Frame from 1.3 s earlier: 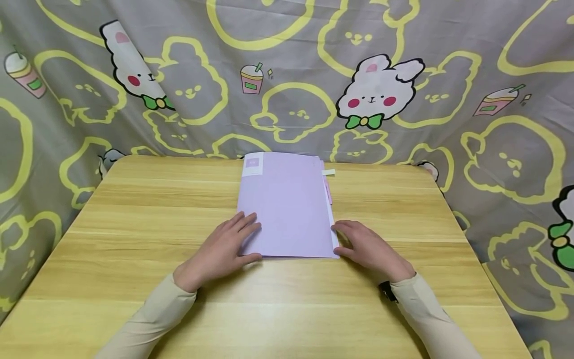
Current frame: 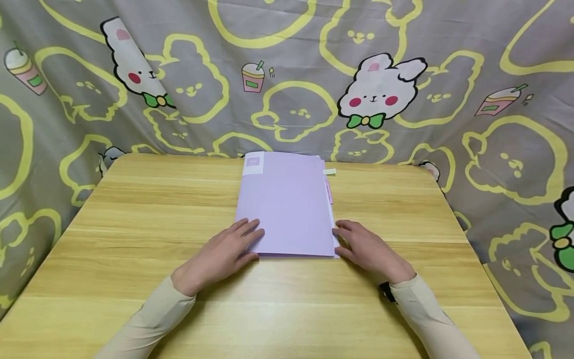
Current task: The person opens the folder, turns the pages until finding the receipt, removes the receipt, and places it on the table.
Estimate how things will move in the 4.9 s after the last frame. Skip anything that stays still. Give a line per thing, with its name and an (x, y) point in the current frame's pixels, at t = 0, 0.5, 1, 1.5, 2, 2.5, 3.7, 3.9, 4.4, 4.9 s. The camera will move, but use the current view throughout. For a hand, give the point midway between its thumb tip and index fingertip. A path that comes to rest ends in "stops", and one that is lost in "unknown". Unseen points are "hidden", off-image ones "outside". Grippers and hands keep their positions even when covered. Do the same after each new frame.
lavender folder: (284, 202) (284, 200) (284, 195) (283, 188) (272, 177) (250, 175) (214, 177) (210, 177) (201, 176) (193, 177)
left hand: (260, 244) (257, 240) (254, 234) (250, 228) (240, 219) (229, 212) (185, 200) (177, 199) (163, 195) (150, 198)

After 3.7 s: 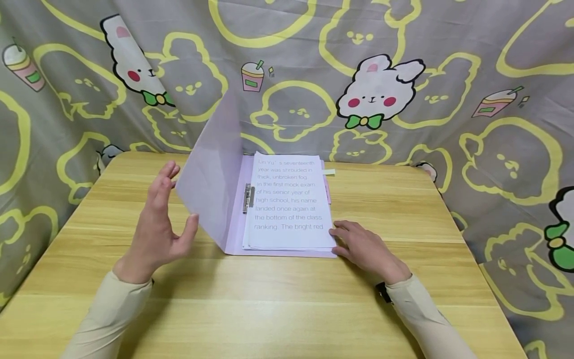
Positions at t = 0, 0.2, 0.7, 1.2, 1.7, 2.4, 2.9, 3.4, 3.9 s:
lavender folder: (213, 176) (209, 175) (201, 174) (193, 175) (185, 178) (182, 186) (182, 191) (185, 195) (186, 196)
left hand: (185, 198) (177, 197) (162, 192) (149, 196) (134, 195) (147, 203) (163, 208) (187, 217) (189, 223)

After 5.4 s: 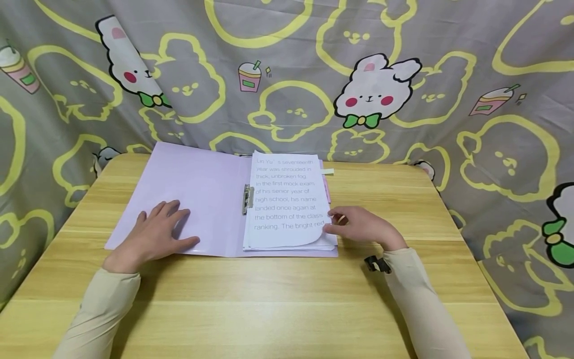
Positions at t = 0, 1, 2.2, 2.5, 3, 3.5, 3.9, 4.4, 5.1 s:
large-print white page: (288, 198) (288, 199) (288, 197) (287, 196) (284, 197) (282, 197) (280, 196) (279, 194) (271, 193)
right hand: (327, 225) (327, 219) (327, 210) (322, 202) (312, 199) (301, 197) (292, 194) (281, 195) (271, 203)

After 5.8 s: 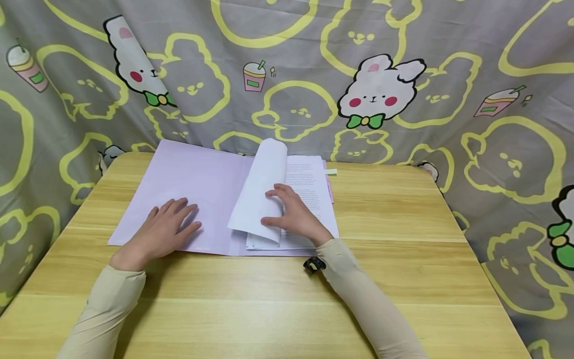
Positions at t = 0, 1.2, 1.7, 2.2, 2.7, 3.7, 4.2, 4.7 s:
large-print white page: (260, 191) (251, 191) (246, 196) (235, 197) (231, 196) (223, 194) stops
right hand: (264, 209) (266, 184) (258, 188) (252, 190) (249, 193) (241, 210) (241, 217) (249, 208)

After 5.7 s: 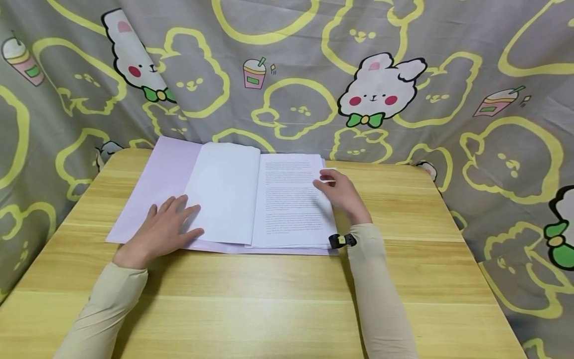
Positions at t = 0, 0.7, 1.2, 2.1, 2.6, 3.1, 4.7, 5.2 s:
right hand: (317, 178) (331, 187) (327, 192) (328, 192) (327, 180) (320, 176) (297, 178) (289, 182)

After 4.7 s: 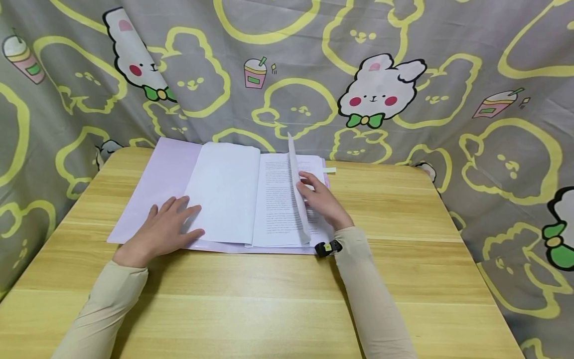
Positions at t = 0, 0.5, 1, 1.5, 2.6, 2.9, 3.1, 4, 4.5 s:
small-print white page: (291, 192) (284, 191) (276, 191) (266, 192) (239, 192) (232, 195) (228, 196) (225, 192) (223, 192)
right hand: (297, 178) (289, 181) (282, 184) (277, 188) (263, 200) (258, 203) (255, 205) (248, 215) (247, 221)

